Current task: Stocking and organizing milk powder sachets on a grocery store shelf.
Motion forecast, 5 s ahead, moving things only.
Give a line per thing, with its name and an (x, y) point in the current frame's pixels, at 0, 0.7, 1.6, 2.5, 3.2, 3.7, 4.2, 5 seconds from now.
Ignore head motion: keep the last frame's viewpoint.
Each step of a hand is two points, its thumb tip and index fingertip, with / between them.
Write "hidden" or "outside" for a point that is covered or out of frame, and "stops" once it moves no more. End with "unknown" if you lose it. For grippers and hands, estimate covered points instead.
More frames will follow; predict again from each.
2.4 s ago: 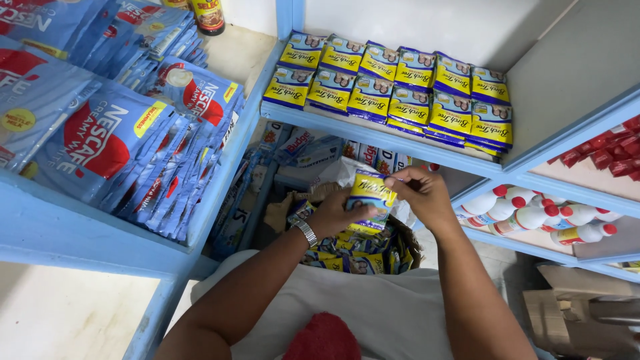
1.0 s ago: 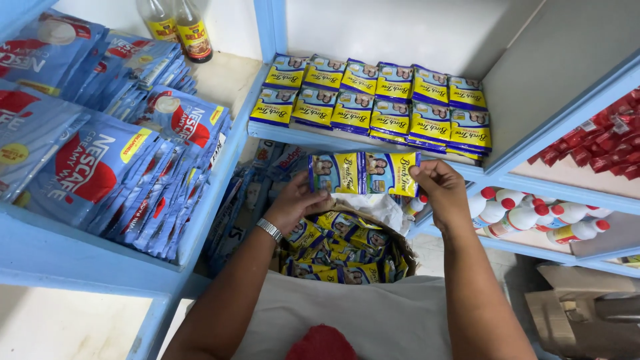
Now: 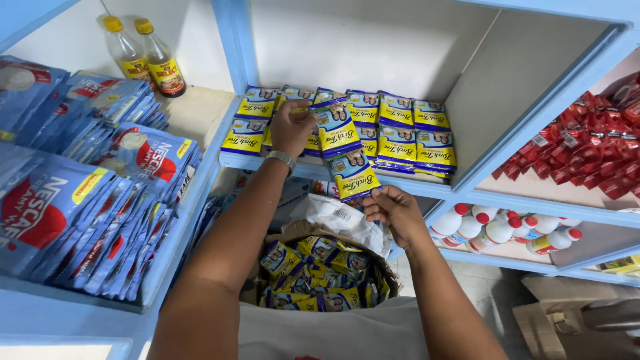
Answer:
yellow Birch Tree twin sachet strip: (344, 151) (357, 144) (361, 138) (365, 125) (368, 121) (367, 121) (364, 126) (364, 126)
left hand: (316, 116)/(308, 104) (339, 114)/(341, 106) (345, 170)/(344, 159) (352, 156)/(350, 147) (352, 151)/(352, 141) (351, 151)/(352, 141) (346, 168)/(349, 156) (308, 282)/(306, 279)
right hand: (375, 192)/(371, 197) (372, 187)/(365, 189) (381, 180)/(367, 180) (368, 187)/(379, 162) (365, 189)/(382, 158) (363, 190)/(381, 160) (359, 195)/(355, 175) (338, 274)/(329, 263)

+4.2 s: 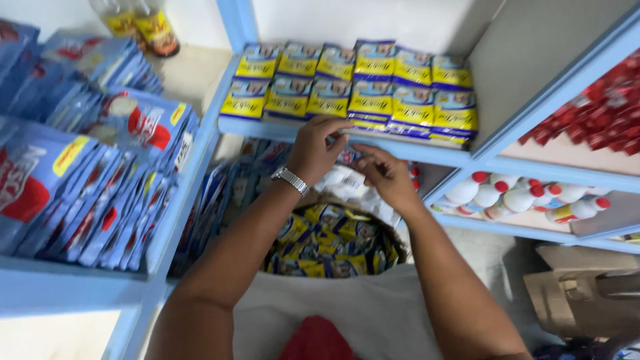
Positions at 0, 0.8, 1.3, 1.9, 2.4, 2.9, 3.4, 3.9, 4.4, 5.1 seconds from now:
yellow Birch Tree twin sachet strip: hidden hidden hidden (327, 240) (323, 225) (326, 211) (326, 209) (323, 212) (330, 219) (332, 228)
left hand: (348, 137)/(352, 124) (310, 253)/(309, 249) (310, 268)/(304, 255) (313, 266)/(313, 247) (320, 224)/(318, 201) (326, 221)/(316, 202) (330, 221)/(323, 191) (327, 208)/(326, 196) (320, 202)/(323, 182) (315, 192)/(321, 196)
right hand: (362, 166)/(358, 145) (340, 246)/(331, 235) (343, 246)/(336, 238) (343, 243)/(338, 234) (338, 234)/(336, 222) (337, 203)/(333, 192) (334, 200)/(334, 196) (343, 193)/(341, 190) (352, 184)/(350, 183) (350, 183)/(350, 182)

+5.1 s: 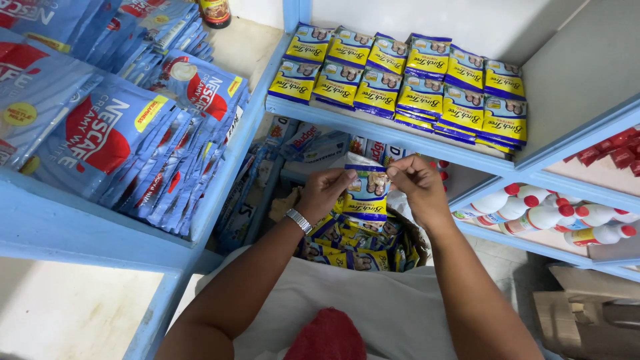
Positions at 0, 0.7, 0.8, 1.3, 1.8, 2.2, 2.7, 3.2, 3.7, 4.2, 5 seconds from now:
yellow Birch Tree twin sachet strip: (364, 214) (370, 205) (369, 204) (373, 198) (374, 197) (372, 191) (357, 168) (349, 155) (349, 150) (370, 183) (389, 157)
left hand: (352, 175)/(356, 181) (359, 188)/(364, 182) (358, 187)/(364, 181) (355, 181)/(358, 172) (365, 193)/(364, 187) (360, 187)/(362, 181) (338, 160)/(342, 154) (328, 156)/(326, 158) (325, 154)/(325, 156) (347, 193)/(345, 187) (348, 175)/(350, 162)
right hand: (391, 172)/(390, 170) (386, 177)/(388, 171) (386, 178)/(386, 170) (383, 183)/(385, 179) (386, 179)/(388, 176) (390, 172)/(386, 168) (377, 184)/(372, 188) (385, 177)/(386, 166) (393, 178)/(395, 173) (413, 169)/(414, 164) (451, 149)/(451, 150)

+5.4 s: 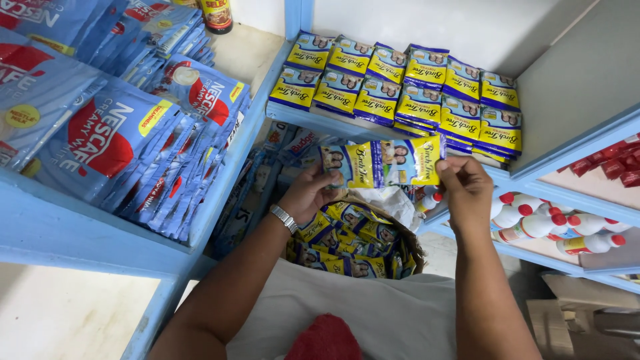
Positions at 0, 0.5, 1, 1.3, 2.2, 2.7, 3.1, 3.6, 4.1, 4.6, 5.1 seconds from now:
yellow Birch Tree twin sachet strip: (379, 163) (353, 158) (335, 157) (334, 147) (360, 113) (366, 110) (366, 112) (370, 101) (374, 96) (385, 90) (388, 86)
left hand: (332, 173)/(335, 166) (307, 167)/(307, 156) (293, 153)/(293, 151) (295, 137)/(293, 131) (349, 73)/(346, 66) (359, 109)/(359, 95) (345, 149)/(343, 140) (348, 134)/(345, 124) (358, 129)/(353, 113) (367, 137)/(367, 122) (375, 145)/(373, 116)
right hand: (442, 164)/(442, 164) (404, 182)/(413, 160) (383, 184)/(387, 172) (383, 176)/(382, 174) (389, 164)/(382, 162) (390, 161)/(380, 155) (390, 163)/(381, 159) (381, 167)/(391, 140) (369, 176)/(392, 134) (378, 162)/(400, 122) (378, 152)/(401, 120)

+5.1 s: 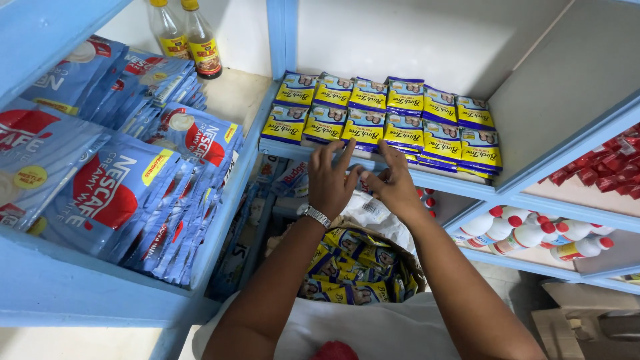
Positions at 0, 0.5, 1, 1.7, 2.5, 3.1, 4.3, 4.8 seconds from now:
yellow Birch Tree twin sachet strip: hidden hidden hidden hidden (345, 272) (339, 265) (360, 232) (362, 234)
left hand: (359, 168)/(353, 141) (364, 169)/(355, 143) (363, 171)/(355, 141) (358, 167)/(363, 152) (336, 300)/(334, 282) (329, 266)/(331, 251) (368, 240)/(359, 232) (370, 248)/(365, 236)
right hand: (362, 174)/(381, 142) (365, 167)/(383, 138) (366, 166)/(384, 137) (368, 187)/(378, 150) (365, 288)/(354, 277) (364, 275)/(358, 251) (388, 199)/(384, 197) (390, 194)/(387, 199)

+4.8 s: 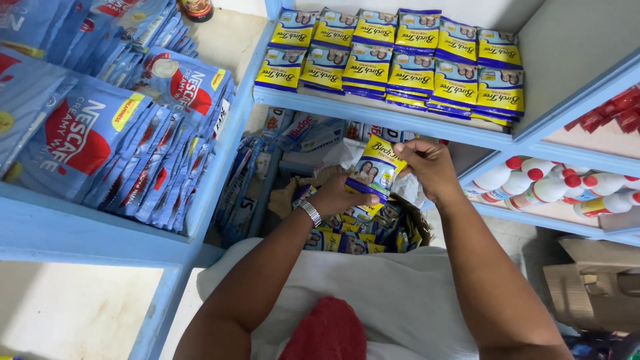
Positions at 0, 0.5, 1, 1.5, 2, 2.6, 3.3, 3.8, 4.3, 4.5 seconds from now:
yellow Birch Tree twin sachet strip: (367, 189) (366, 194) (373, 197) (383, 179) (403, 151) (390, 139) (342, 131) (325, 120) (312, 89) (314, 76)
left hand: (374, 202)/(371, 191) (373, 210)/(367, 194) (373, 186)/(368, 196) (367, 215)/(367, 183) (358, 171)/(362, 164) (347, 162)/(347, 145) (291, 128)/(292, 125) (277, 101)/(268, 91) (279, 50)/(272, 43) (291, 37)/(286, 23)
right hand: (398, 146)/(395, 152) (394, 157)/(389, 151) (391, 149)/(393, 157) (411, 137)/(414, 138) (472, 115)/(467, 126) (457, 119)/(452, 129) (398, 149)/(399, 138) (374, 151)/(371, 149) (350, 139)/(346, 134) (342, 124)/(338, 121)

